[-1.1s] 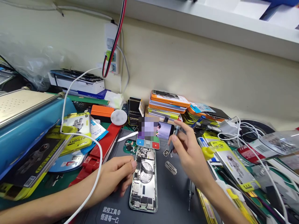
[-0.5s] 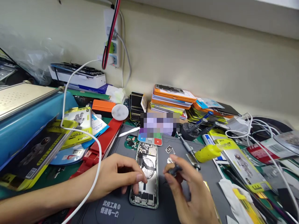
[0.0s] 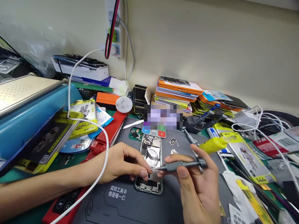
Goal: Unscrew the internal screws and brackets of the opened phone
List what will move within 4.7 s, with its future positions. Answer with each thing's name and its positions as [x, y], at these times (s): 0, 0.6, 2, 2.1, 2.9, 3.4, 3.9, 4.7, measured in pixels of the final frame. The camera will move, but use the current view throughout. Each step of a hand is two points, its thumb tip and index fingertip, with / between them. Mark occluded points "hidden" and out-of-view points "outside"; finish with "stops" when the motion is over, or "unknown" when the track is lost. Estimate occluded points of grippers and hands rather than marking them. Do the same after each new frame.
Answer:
grey precision screwdriver: [181, 166] [176, 163] [175, 158] [176, 158] [155, 171] [147, 173] [155, 178] hidden
left hand: [151, 172]/[152, 173] [150, 174]/[152, 173] [151, 171]/[155, 166] [149, 159]/[153, 162] [144, 150]/[147, 158] [144, 153]/[147, 160] [146, 152]/[147, 162] [146, 151]/[147, 161]
right hand: [185, 165]/[190, 147] [182, 163]/[188, 145] [180, 154]/[182, 138] [185, 155]/[188, 137] [167, 180]/[168, 158] [161, 183]/[161, 162] [167, 193]/[156, 172] [167, 195]/[156, 179]

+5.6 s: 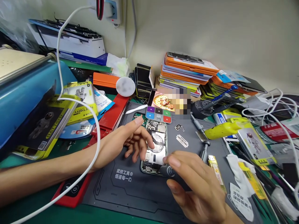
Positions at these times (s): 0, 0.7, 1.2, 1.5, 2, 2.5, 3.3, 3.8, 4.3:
grey precision screwdriver: [172, 173] [190, 171] [182, 167] [192, 199] [186, 173] [177, 171] stops
grey precision screwdriver: [198, 125] [198, 125] [198, 125] [198, 125] [198, 125] [196, 117] [199, 146] [180, 151] [193, 159]
left hand: [149, 116]/[153, 147] [146, 124]/[145, 150] unknown
right hand: [174, 176]/[168, 159] [186, 144]/[180, 137] [214, 140]/[199, 143] [207, 180]/[187, 173] [192, 176]/[179, 165] [195, 122]/[204, 124] [207, 143]/[202, 127] [185, 150]/[174, 137] [200, 145]/[186, 134]

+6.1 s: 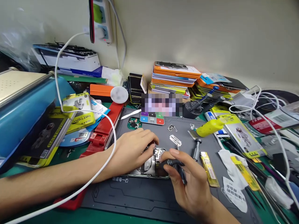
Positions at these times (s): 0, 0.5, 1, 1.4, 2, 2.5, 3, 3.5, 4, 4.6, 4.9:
grey precision screwdriver: [172, 162] [165, 164] [174, 160] [172, 164] [169, 162] [171, 162] [185, 158] [180, 160] [171, 165] [180, 159] [183, 159]
left hand: [154, 143]/[156, 144] [151, 144]/[155, 145] [153, 146]/[155, 149] [157, 154]/[152, 157] [159, 169]/[157, 163] [161, 167]/[157, 161] [153, 137]/[151, 146] [158, 143]/[142, 156] [158, 145]/[143, 156] [158, 157]/[159, 162] [157, 162]/[158, 163]
right hand: [171, 166]/[174, 151] [165, 164]/[165, 156] [176, 171]/[162, 157] [175, 170]/[168, 158] [172, 165]/[168, 153] [171, 164]/[169, 150] [181, 163]/[186, 141] [179, 165]/[180, 146] [171, 165]/[169, 157] [178, 161]/[181, 143] [178, 158]/[184, 140]

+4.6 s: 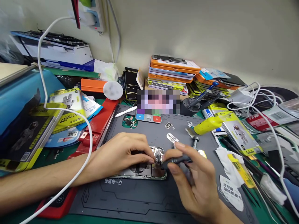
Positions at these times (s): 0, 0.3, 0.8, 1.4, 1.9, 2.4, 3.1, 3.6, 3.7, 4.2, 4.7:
grey precision screwdriver: [177, 161] [180, 161] [177, 160] [177, 158] [176, 159] [180, 161] [176, 158] [180, 164] [173, 159] [180, 161] [170, 157]
left hand: [154, 158]/[155, 162] [153, 162]/[154, 163] [149, 180]/[151, 181] [146, 179]/[141, 185] [147, 180]/[140, 185] [148, 180]/[146, 183] [148, 179]/[149, 182] [148, 181]/[149, 184] [149, 178]/[150, 180] [151, 161]/[155, 161] [148, 189]/[150, 185]
right hand: [175, 162]/[178, 143] [175, 159]/[182, 140] [174, 161]/[176, 142] [176, 160]/[177, 142] [175, 161]/[175, 147] [176, 162]/[180, 146] [172, 160]/[174, 149] [181, 166]/[173, 145] [175, 165]/[175, 145] [178, 162]/[182, 145] [170, 160]/[171, 141]

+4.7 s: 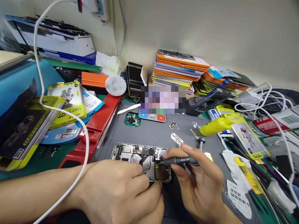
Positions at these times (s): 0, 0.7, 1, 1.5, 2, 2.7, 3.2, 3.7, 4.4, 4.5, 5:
opened phone: [142, 162] [144, 161] [142, 161] [142, 162] [142, 163] [145, 168] stops
grey precision screwdriver: [179, 161] [172, 160] [172, 166] [175, 165] [174, 167] [175, 168] [174, 170] [175, 168] [172, 171] [173, 172] [204, 167]
left hand: [153, 194]/[155, 189] [153, 189]/[152, 186] [153, 193]/[152, 189] [152, 204]/[158, 189] [156, 195]/[155, 189] [158, 154]/[163, 153] [158, 151]/[160, 151] [155, 146]/[155, 147] [156, 146]/[156, 148] [155, 145]/[157, 148] [159, 153]/[161, 155]
right hand: [177, 163]/[181, 144] [178, 167]/[170, 148] [181, 175]/[171, 157] [181, 173]/[182, 145] [187, 171]/[175, 152] [190, 171]/[177, 153] [193, 174]/[175, 154] [193, 172]/[177, 154] [187, 178]/[172, 162] [180, 177]/[172, 161] [193, 168]/[217, 149]

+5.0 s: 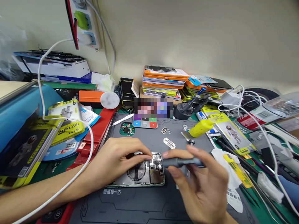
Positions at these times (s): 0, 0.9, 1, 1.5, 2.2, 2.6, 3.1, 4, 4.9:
grey precision screwdriver: [182, 162] [180, 150] [180, 149] [181, 147] [180, 147] [180, 147] [178, 147] [182, 145] [166, 164]
left hand: [149, 157]/[151, 158] [150, 159]/[153, 160] [150, 159]/[153, 160] [149, 159]/[152, 160] [150, 159]/[151, 162] [151, 161]/[153, 163] [154, 164]/[155, 166] [148, 151]/[149, 153] [146, 149]/[146, 151]
right hand: [177, 165]/[187, 146] [182, 152]/[189, 129] [182, 151]/[189, 129] [184, 149]/[189, 129] [183, 148]/[189, 127] [183, 147]/[187, 128] [182, 146]/[184, 126] [186, 140]/[189, 122] [168, 170]/[167, 148]

